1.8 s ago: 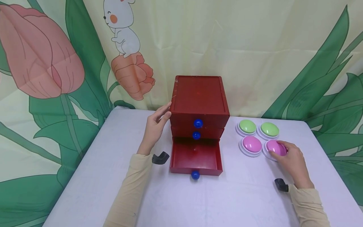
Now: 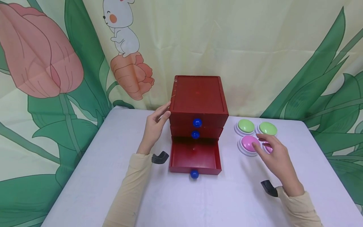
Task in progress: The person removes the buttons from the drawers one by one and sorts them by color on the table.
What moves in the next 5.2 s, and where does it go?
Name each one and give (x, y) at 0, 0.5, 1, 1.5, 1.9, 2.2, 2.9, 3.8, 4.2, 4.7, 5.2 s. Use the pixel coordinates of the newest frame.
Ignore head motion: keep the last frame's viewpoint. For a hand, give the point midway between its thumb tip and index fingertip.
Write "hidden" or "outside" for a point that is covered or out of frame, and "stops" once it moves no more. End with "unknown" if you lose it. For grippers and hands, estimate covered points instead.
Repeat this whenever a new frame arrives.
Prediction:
right hand: (256, 140) (246, 144) (236, 148) (226, 154) (218, 160) (213, 164) (204, 175) (201, 180) (201, 180) (199, 180) (198, 179)

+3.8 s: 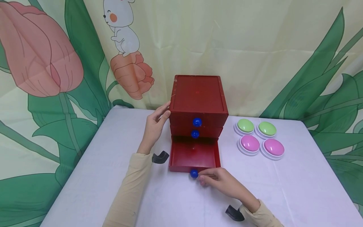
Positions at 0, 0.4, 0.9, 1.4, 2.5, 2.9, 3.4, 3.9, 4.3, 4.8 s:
red drawer with blue knob: (195, 158) (195, 158) (194, 158) (195, 157) (195, 153) (195, 151) (195, 149) (195, 147) (195, 146) (194, 144)
right hand: (201, 179) (201, 179) (199, 179) (198, 178) (197, 172) (197, 169) (197, 166) (197, 161) (197, 158) (196, 153)

